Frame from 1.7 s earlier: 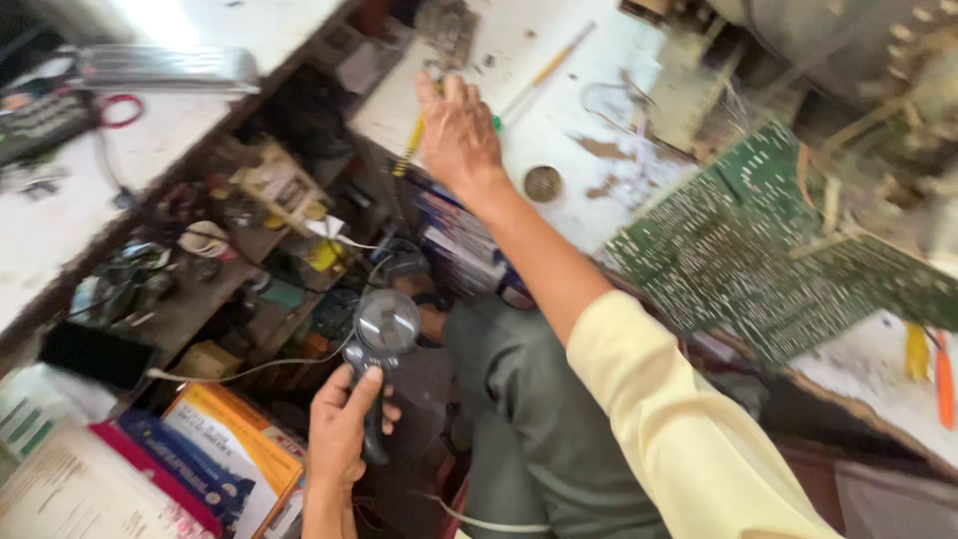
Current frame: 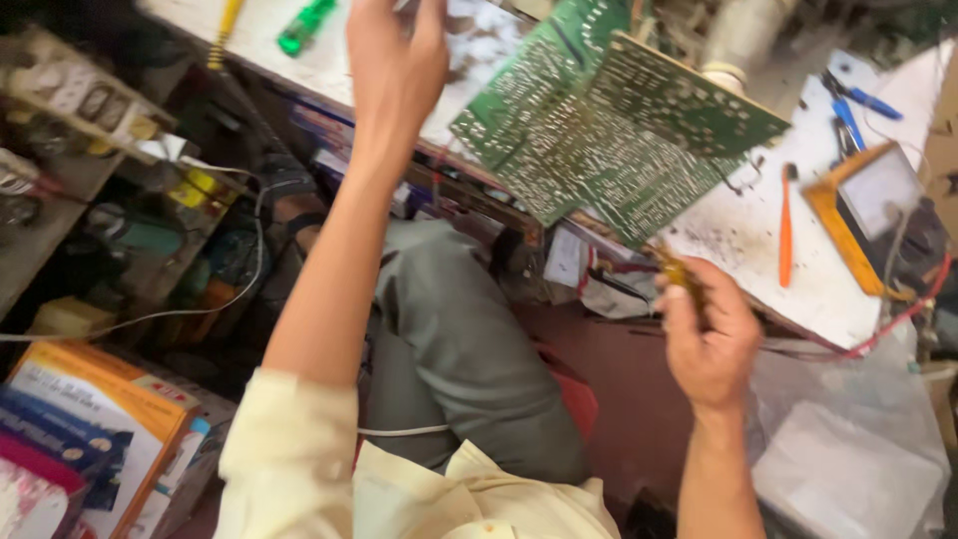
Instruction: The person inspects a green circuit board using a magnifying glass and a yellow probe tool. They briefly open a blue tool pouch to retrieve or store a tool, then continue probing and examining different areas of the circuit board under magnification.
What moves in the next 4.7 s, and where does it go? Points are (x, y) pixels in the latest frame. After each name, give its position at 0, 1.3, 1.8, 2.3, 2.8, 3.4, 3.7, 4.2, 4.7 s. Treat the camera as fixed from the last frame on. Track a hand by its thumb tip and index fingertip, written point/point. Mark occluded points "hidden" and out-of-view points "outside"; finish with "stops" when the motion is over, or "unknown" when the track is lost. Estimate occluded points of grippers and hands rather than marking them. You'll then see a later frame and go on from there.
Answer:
black magnifying glass: (407, 12) outside outside outside outside outside hidden hidden hidden
blue tool pouch: hidden hidden hidden hidden hidden (532, 470) (448, 441) (519, 422) (506, 432)
yellow screwdriver: (677, 275) (802, 211) (782, 182) (782, 182) (782, 182) (782, 182) (782, 182) hidden hidden
left hand: outside (534, 266)/(533, 307) (475, 248)/(499, 300) (509, 232)/(519, 238) (589, 316)/(587, 314) (227, 434)/(265, 397) (289, 428)/(288, 422) (414, 532)/(373, 403) outside/(344, 418)
right hand: (676, 288)/(681, 259) (799, 220)/(818, 202) (829, 415)/(852, 425) (814, 392)/(864, 375) (482, 321)/(478, 250) (648, 438)/(643, 383) (620, 466)/(593, 447) (569, 393)/(542, 333) (490, 344)/(488, 331)

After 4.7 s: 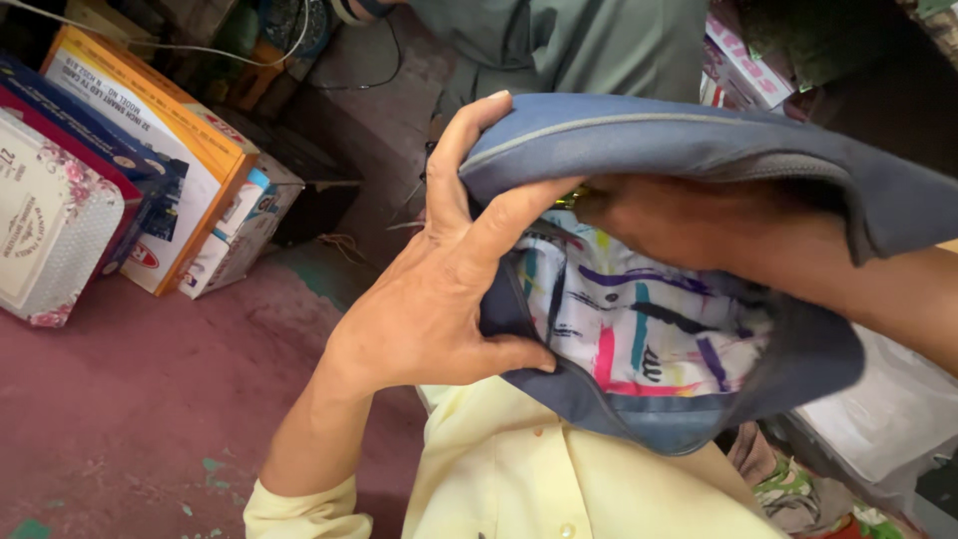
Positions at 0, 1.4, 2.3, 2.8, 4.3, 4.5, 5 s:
large green circuit board: (927, 23) (927, 23) (927, 23) (927, 23) (927, 23) (927, 23) outside
blue tool pouch: (674, 269) (692, 250) (692, 263) (703, 294) hidden hidden hidden
left hand: (546, 365)/(575, 176) (560, 351)/(619, 153) (576, 342)/(636, 150) (597, 378)/(631, 197) (764, 252)/(783, 161) (760, 153)/(731, 115) outside
right hand: (638, 192)/(640, 178) (645, 202)/(583, 179) (631, 216)/(627, 198) (638, 242)/(628, 229) (924, 509)/outside outside (916, 230)/(941, 190)

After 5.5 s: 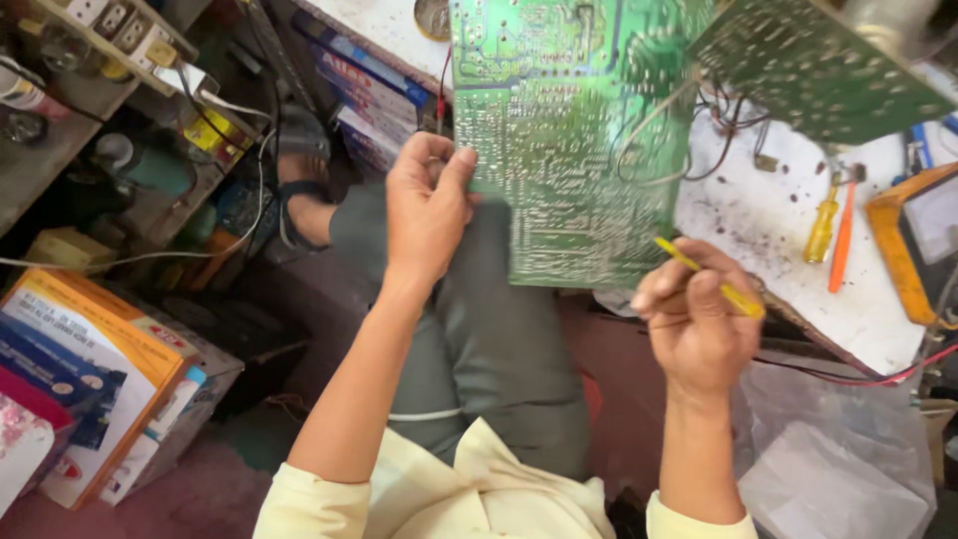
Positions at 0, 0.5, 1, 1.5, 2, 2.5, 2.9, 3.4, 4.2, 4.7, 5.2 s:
black magnifying glass: outside outside outside outside outside (421, 41) (460, 117) (530, 199) (604, 228) (641, 249) (656, 250)
large green circuit board: (576, 127) (602, 142) (575, 92) (586, 109) (586, 109) (586, 109) (585, 135) (564, 108) (572, 101) stops
thin yellow probe screwdriver: (716, 281) (685, 253) (637, 278) (616, 300) (652, 345) (754, 297) (702, 270) (752, 267) (781, 221) (739, 311) (649, 258)
left hand: (468, 145)/(463, 155) (506, 147)/(504, 135) (478, 136)/(479, 130) (454, 115)/(452, 108) outside (428, 109)/(428, 99) (464, 175)/(468, 164) (501, 265)/(497, 218) (551, 280)/(571, 267) (596, 301)/(606, 284) (604, 307)/(612, 287)
right hand: (711, 279)/(687, 247) (702, 224)/(669, 215) (630, 249)/(635, 243) (597, 268)/(602, 255) (636, 306)/(634, 301) (754, 269)/(755, 252) (683, 220)/(696, 196) (728, 211)/(736, 203) (759, 178)/(771, 166) (726, 253)/(745, 257) (612, 213)/(639, 197)

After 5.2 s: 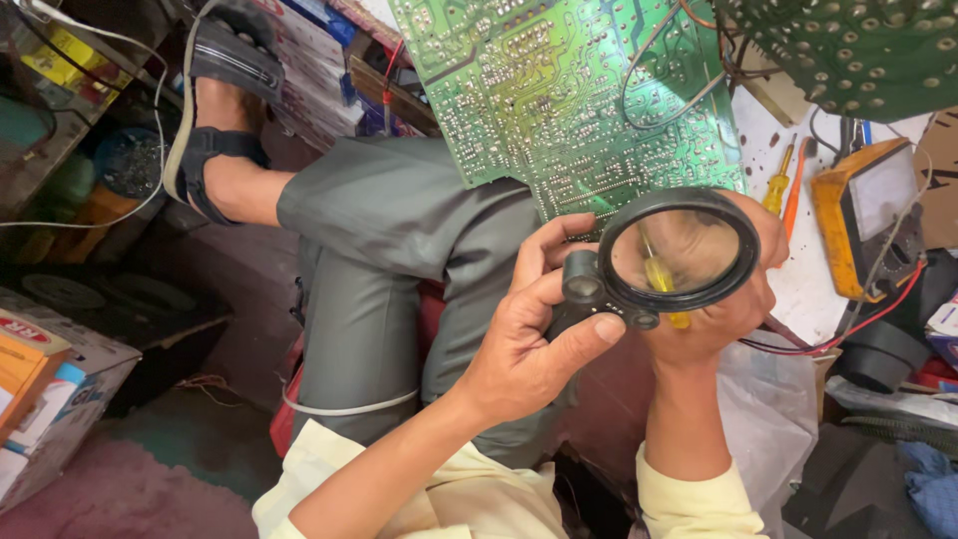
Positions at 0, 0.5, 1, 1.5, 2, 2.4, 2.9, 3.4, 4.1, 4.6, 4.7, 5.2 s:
black magnifying glass: (662, 264) (660, 260) (661, 259) (661, 261) (661, 264) (675, 281) (671, 282) (663, 284) (637, 267) stops
thin yellow probe screwdriver: (662, 279) (642, 256) (643, 256) (645, 259) (663, 277) (665, 285) (655, 273) (653, 286) (632, 265) stops
left hand: (616, 337)/(621, 311) (612, 333)/(618, 307) (611, 334)/(615, 307) (609, 335)/(611, 308) (610, 338)/(614, 312) (619, 347)/(623, 315) (615, 349)/(622, 318) (609, 347)/(617, 318) (588, 336)/(602, 304) stops
right hand: (617, 224)/(653, 211) (601, 241)/(674, 205) (607, 233)/(670, 206) (610, 234)/(676, 200) (627, 248)/(664, 215) (641, 260)/(673, 234) (629, 259)/(674, 227) (623, 254)/(665, 227) (598, 237)/(646, 212) (599, 232)/(650, 211) stops

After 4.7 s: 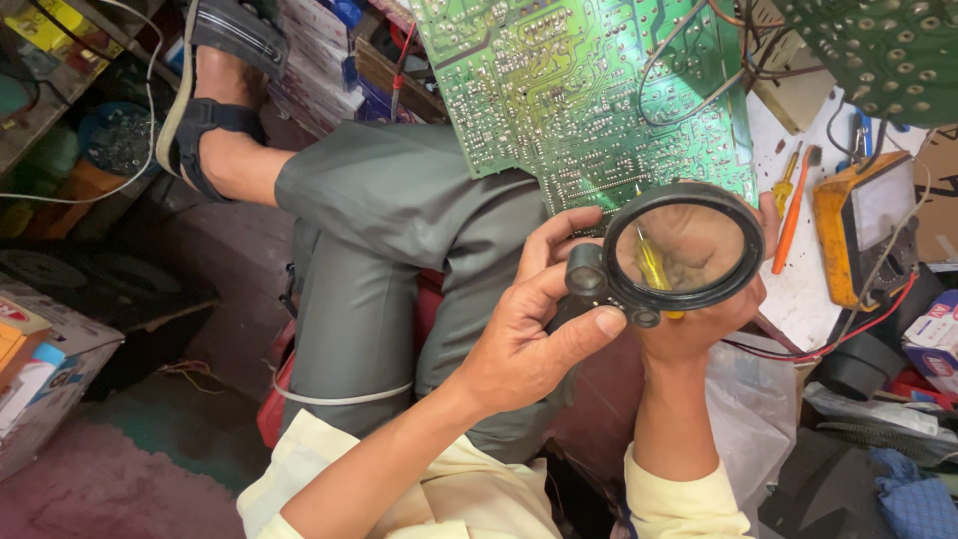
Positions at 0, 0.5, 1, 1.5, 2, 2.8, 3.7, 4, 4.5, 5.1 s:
black magnifying glass: (666, 260) (666, 262) (663, 262) (663, 262) (644, 266) (613, 257) (614, 256) (613, 257) (615, 260) (618, 271)
thin yellow probe screwdriver: (653, 262) (652, 263) (648, 260) (648, 261) (659, 283) (602, 284) (596, 266) (594, 272) (594, 278) (611, 294)
left hand: (615, 331)/(626, 302) (614, 331)/(625, 299) (612, 331)/(621, 302) (611, 331)/(624, 300) (595, 330)/(608, 298) (567, 318)/(583, 290) (567, 315)/(580, 288) (567, 316)/(580, 293) (566, 319)/(583, 288) (569, 331)/(584, 300)
right hand: (622, 227)/(675, 211) (621, 224)/(673, 207) (616, 234)/(674, 202) (612, 235)/(670, 203) (624, 231)/(647, 220) (564, 239)/(583, 233) (580, 243)/(606, 227) (575, 245)/(592, 232) (574, 245)/(597, 233) (574, 251)/(594, 247)

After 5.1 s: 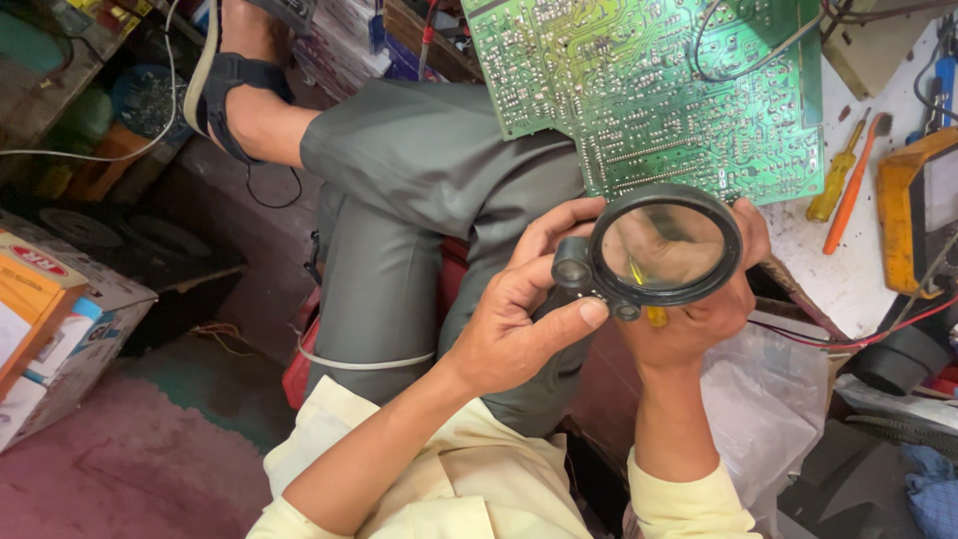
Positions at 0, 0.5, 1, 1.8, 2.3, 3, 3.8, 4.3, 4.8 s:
right hand: (602, 236)/(624, 232) (594, 245)/(616, 236) (603, 240)/(622, 232) (606, 242)/(623, 236) (604, 244)/(626, 232) (610, 236)/(631, 228) (611, 231)/(634, 229) (615, 238)/(632, 227) (621, 241)/(650, 220)

